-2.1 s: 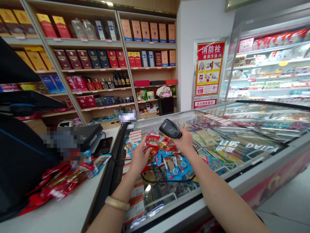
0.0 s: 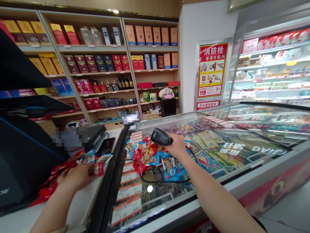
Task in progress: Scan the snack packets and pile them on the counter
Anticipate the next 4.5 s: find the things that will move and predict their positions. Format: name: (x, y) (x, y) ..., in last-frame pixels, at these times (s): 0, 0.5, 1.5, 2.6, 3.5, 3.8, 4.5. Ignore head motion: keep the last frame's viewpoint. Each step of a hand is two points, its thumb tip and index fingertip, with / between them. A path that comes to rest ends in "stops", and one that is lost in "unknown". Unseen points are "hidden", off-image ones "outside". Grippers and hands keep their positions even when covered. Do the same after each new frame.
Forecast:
black handheld barcode scanner: (161, 137) (158, 141) (155, 146) (164, 137) (163, 138) (163, 138) (157, 145)
small red snack packet: (96, 170) (123, 145) (134, 141) hidden hidden hidden hidden
blue snack packet: (105, 159) (105, 159) (105, 159) (107, 157) (103, 157) (97, 149) (125, 145)
left hand: (94, 173)/(96, 165) (118, 150)/(119, 141) (130, 147)/(134, 138) (109, 159)/(105, 159) (106, 160)/(103, 158) (98, 150)/(99, 149) (129, 145)/(135, 140)
right hand: (163, 144)/(164, 140) (162, 146)/(161, 141) (161, 150)/(158, 145) (167, 143)/(166, 139) (165, 143)/(166, 140) (166, 144)/(166, 140) (162, 148)/(160, 143)

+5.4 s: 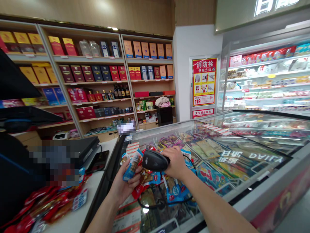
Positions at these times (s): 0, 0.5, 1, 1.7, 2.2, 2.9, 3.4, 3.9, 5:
black handheld barcode scanner: (155, 161) (166, 146) (166, 147) (164, 150) (162, 150) (152, 167) (152, 166) (171, 140) (168, 144)
blue snack packet: (132, 165) (146, 153) (147, 156) (147, 156) (147, 156) hidden hidden hidden hidden
blue and clear snack packet: (79, 200) (79, 200) (79, 200) (84, 193) (104, 179) (131, 161) (131, 161) hidden hidden
left hand: (133, 160)/(138, 164) (147, 157)/(145, 149) (134, 163)/(132, 153) (79, 199)/(86, 193) unknown
right hand: (160, 165)/(158, 160) (169, 152)/(169, 148) (170, 152)/(169, 148) (167, 155)/(166, 151) (166, 155)/(166, 151) (159, 171)/(156, 165) (160, 169)/(157, 163) (174, 147)/(174, 143) (171, 150)/(172, 146)

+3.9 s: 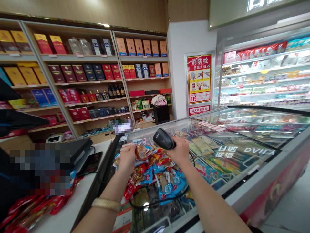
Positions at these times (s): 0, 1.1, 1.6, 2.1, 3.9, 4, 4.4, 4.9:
black handheld barcode scanner: (164, 139) (161, 144) (160, 145) (156, 150) (153, 154) (153, 153) (152, 156) (150, 156)
blue snack packet: (72, 178) (69, 182) hidden hidden (121, 172) (121, 172) stops
right hand: (167, 146)/(167, 142) (164, 149)/(165, 145) (164, 151)/(163, 147) (160, 155)/(159, 151) (156, 160)/(156, 154) (157, 160)/(156, 154) (156, 160)/(155, 156) (154, 161)/(154, 157)

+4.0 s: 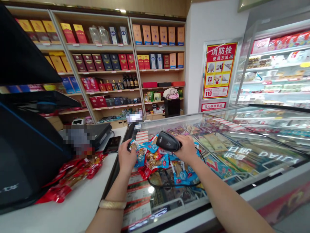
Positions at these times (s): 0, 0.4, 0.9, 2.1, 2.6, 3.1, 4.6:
black handheld barcode scanner: (168, 142) (167, 144) (165, 144) (163, 150) (161, 154) (164, 148) (163, 149)
red snack packet: hidden hidden (74, 176) (137, 151) (137, 155) (135, 145) hidden
red snack packet: hidden hidden hidden hidden hidden (96, 164) (106, 152)
right hand: (172, 148)/(171, 142) (171, 148)/(170, 144) (169, 149)/(169, 145) (169, 151)/(166, 147) (168, 154)/(163, 150) (170, 151)/(166, 147) (169, 152)/(166, 148)

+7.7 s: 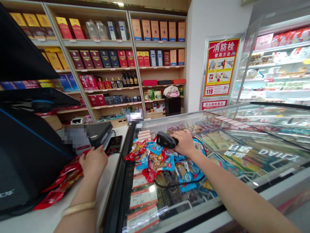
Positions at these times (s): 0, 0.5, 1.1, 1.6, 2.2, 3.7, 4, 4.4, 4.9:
black handheld barcode scanner: (166, 140) (163, 143) (156, 151) (157, 150) (165, 140) (163, 144) stops
red snack packet: hidden (128, 143) (134, 141) (135, 142) (144, 148) stops
red snack packet: hidden hidden hidden hidden hidden (101, 156) (101, 155) (101, 154) (108, 146)
right hand: (172, 143)/(170, 139) (168, 144)/(166, 140) (164, 153)/(160, 148) (164, 152)/(161, 148) (167, 145)/(168, 140) (169, 147)/(166, 143) stops

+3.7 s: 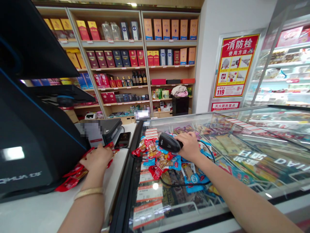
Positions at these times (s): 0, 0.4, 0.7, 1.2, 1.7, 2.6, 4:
black handheld barcode scanner: (170, 143) (170, 143) (170, 143) (170, 143) (169, 144) (163, 152) (170, 141)
red snack packet: (111, 149) (111, 149) (112, 148) (118, 140) (122, 142) (136, 151) (150, 146)
left hand: (110, 148)/(107, 149) (115, 150)/(111, 146) (112, 150)/(110, 146) (122, 140)/(120, 135) (128, 142)/(128, 138) (142, 152)/(138, 154) (130, 153)/(123, 146)
right hand: (175, 146)/(173, 142) (175, 146)/(173, 142) (175, 146)/(173, 142) (175, 145)/(173, 141) (173, 145)/(172, 142) (171, 149)/(168, 146) (176, 144)/(174, 139)

